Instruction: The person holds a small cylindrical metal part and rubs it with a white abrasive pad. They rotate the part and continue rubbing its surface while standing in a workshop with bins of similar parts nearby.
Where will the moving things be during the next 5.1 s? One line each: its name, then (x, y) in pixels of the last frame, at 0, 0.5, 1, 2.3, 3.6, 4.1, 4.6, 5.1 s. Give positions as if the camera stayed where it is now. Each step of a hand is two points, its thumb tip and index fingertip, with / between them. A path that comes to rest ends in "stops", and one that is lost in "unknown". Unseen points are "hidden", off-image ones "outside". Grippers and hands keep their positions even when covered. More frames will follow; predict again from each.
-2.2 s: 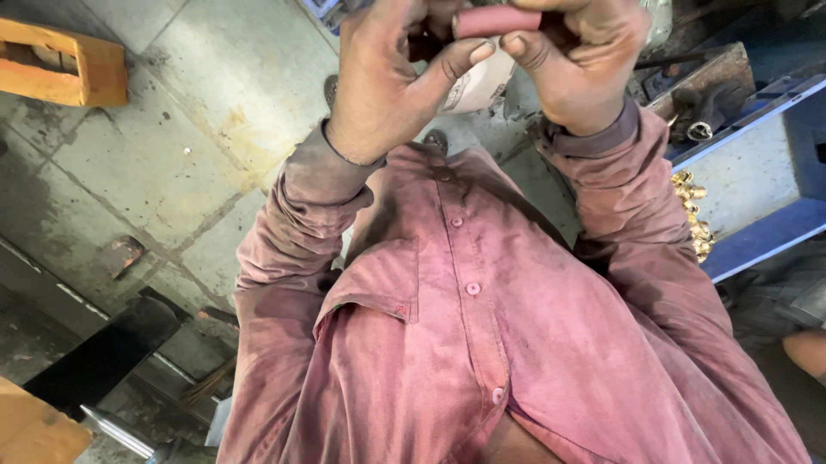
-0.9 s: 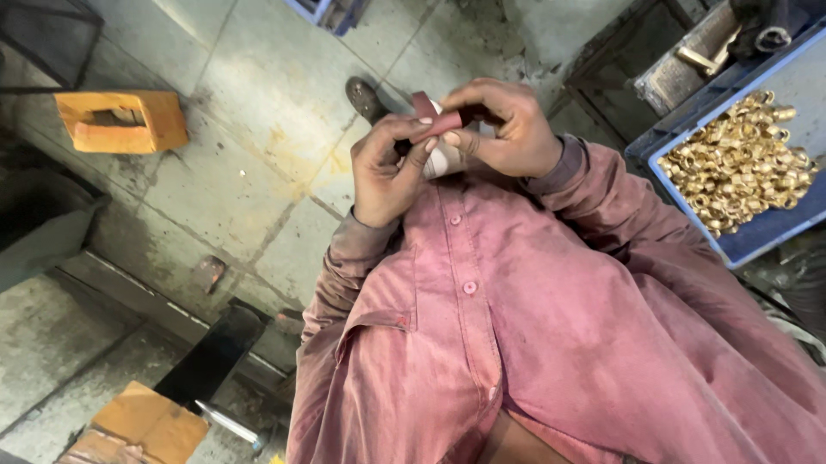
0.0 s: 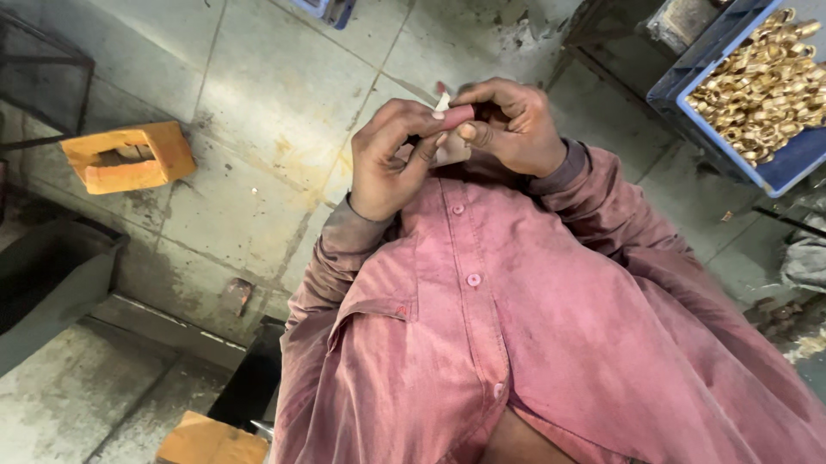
roll of red abrasive strip with white backing: (450, 119) (424, 129) (417, 126) (516, 95) (502, 51) (498, 39) hidden hidden
left hand: (441, 134)/(438, 122) (416, 144)/(409, 114) (407, 138)/(405, 122) (493, 97)/(499, 72) (489, 79)/(486, 48) (452, 9)/outside outside (570, 16)/outside
right hand: (463, 130)/(458, 103) (436, 140)/(441, 117) (426, 137)/(431, 112) (535, 117)/(549, 102) (516, 57)/(502, 30) (504, 49)/(501, 24) (526, 62)/(518, 38) (515, 75)/(490, 34)

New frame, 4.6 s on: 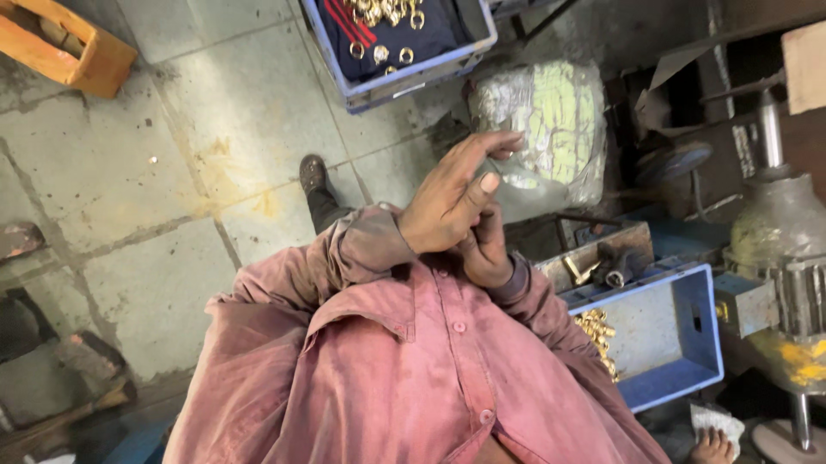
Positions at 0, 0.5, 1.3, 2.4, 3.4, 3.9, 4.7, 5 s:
roll of red abrasive strip with white backing: hidden hidden (502, 198) (474, 194) (467, 203) (495, 195) (489, 191) (473, 192)
left hand: (493, 185)/(513, 136) (512, 220)/(511, 141) (484, 209)/(497, 169) (456, 201)/(464, 181) (446, 218)/(461, 202) (473, 217)/(492, 185) (470, 201)/(478, 176) (452, 200)/(457, 179)
right hand: (462, 231)/(466, 212) (453, 233)/(453, 196) (497, 207)/(505, 188) (475, 211)/(484, 186) (470, 216)/(480, 193) (504, 201)/(494, 180) (492, 203)/(504, 185) (478, 209)/(493, 180)

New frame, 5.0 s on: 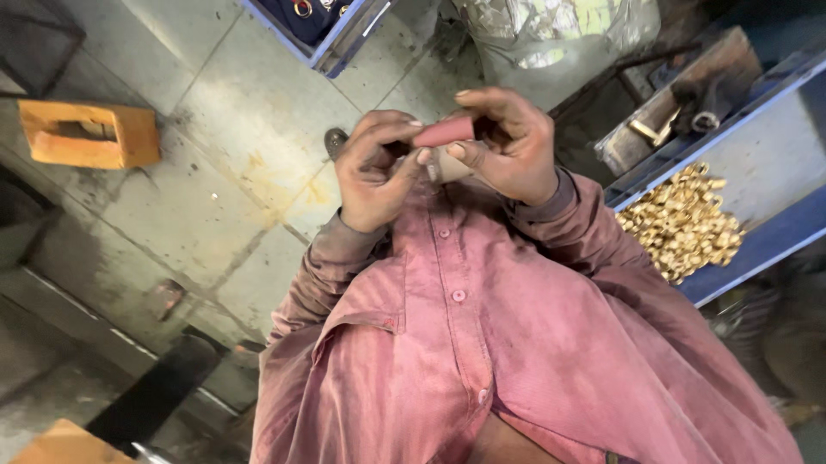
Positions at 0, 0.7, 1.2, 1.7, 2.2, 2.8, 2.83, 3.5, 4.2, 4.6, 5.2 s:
roll of red abrasive strip with white backing: (444, 133) (442, 138) (438, 134) (448, 129) (445, 127) (427, 140) (426, 140) (424, 138) (455, 127) stops
left hand: (425, 151)/(418, 128) (432, 159)/(427, 123) (430, 152)/(426, 130) (441, 153)/(434, 114) (435, 145)/(434, 122) (412, 143)/(418, 121) (411, 142)/(417, 121) (411, 146)/(409, 125) (446, 151)/(435, 102) (440, 137)/(436, 108) (440, 137)/(441, 109)
right hand: (458, 148)/(462, 107) (452, 150)/(457, 123) (456, 148)/(452, 111) (461, 137)/(465, 112) (463, 140)/(464, 107) (435, 153)/(445, 126) (433, 153)/(442, 125) (428, 152)/(441, 122) (470, 136)/(469, 108) (462, 133)/(467, 106) (463, 137)/(471, 105)

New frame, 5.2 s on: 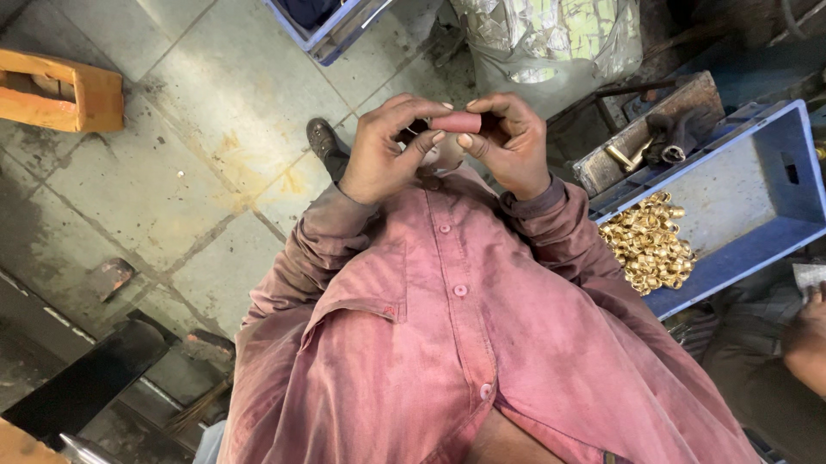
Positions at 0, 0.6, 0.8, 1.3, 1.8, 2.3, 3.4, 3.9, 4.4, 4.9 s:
roll of red abrasive strip with white backing: (456, 122) (453, 127) (453, 128) (449, 133) (480, 124) (501, 145) (462, 106) (481, 129) (474, 130) (467, 124)
left hand: (442, 135)/(447, 107) (434, 141)/(443, 120) (435, 143)/(442, 122) (431, 146)/(437, 125) (470, 130)/(479, 111) (491, 143)/(508, 132) (442, 97)/(459, 87) (459, 122)/(479, 117) (457, 128)/(471, 117) (457, 124)/(472, 115)
right hand: (463, 138)/(474, 108) (459, 140)/(467, 115) (459, 140)/(466, 117) (456, 144)/(463, 120) (484, 135)/(491, 123) (501, 158)/(514, 150) (453, 117)/(474, 110) (475, 146)/(497, 139) (467, 140)/(486, 134) (460, 140)/(481, 134)

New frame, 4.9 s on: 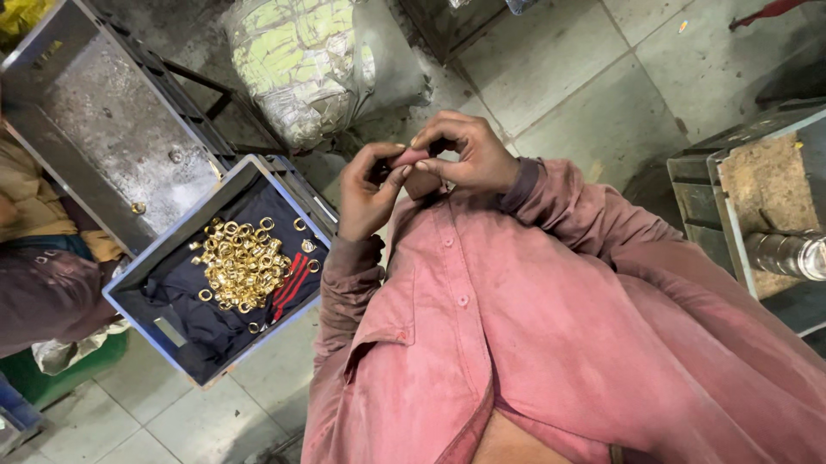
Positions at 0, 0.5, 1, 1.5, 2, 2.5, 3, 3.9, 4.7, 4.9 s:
roll of red abrasive strip with white backing: (409, 159) (396, 174) (402, 168) (400, 158) (383, 162) (378, 162) (386, 164) (400, 173) (398, 148) (390, 154)
left hand: (409, 166)/(402, 152) (396, 186)/(386, 177) (404, 180)/(397, 158) (404, 168)/(395, 148) (385, 169)/(379, 152) (377, 169)/(375, 155) (386, 166)/(386, 156) (405, 177)/(400, 168) (404, 159)/(388, 146) (398, 165)/(378, 151)
right hand: (423, 166)/(417, 147) (404, 181)/(396, 163) (414, 173)/(408, 156) (422, 170)/(411, 139) (416, 192)/(410, 152) (411, 202)/(396, 174) (417, 197)/(399, 179) (419, 191)/(411, 189) (408, 146)/(394, 123) (400, 141)/(390, 129)

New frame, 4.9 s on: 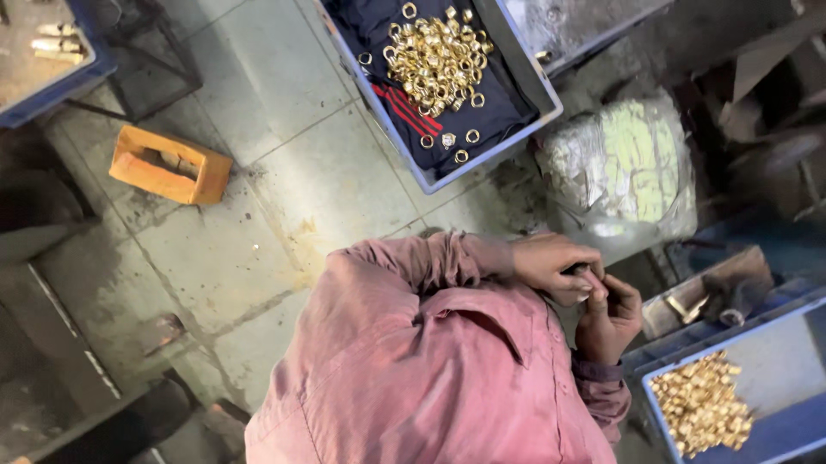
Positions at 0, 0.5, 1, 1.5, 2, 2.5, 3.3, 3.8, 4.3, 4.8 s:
roll of red abrasive strip with white backing: (590, 281) (586, 277) (541, 280) (507, 235) (487, 215) (534, 180) (535, 146) (534, 89) (446, 160) (510, 126)
left hand: (588, 293)/(598, 272) (589, 292)/(583, 267) (547, 294)/(540, 274) (504, 250)/(502, 231) (480, 222)/(479, 203) (538, 187)/(538, 170) (540, 164)/(523, 129) (424, 219)/(411, 212) (346, 287)/(330, 286) (376, 250)/(360, 236)
right hand: (601, 292)/(608, 282) (596, 280)/(600, 270) (550, 278)/(550, 266) (518, 238)/(522, 229) (492, 219)/(498, 209) (543, 187)/(542, 177) (548, 152)/(536, 147) outside (567, 55)/(574, 43) (505, 137)/(504, 115)

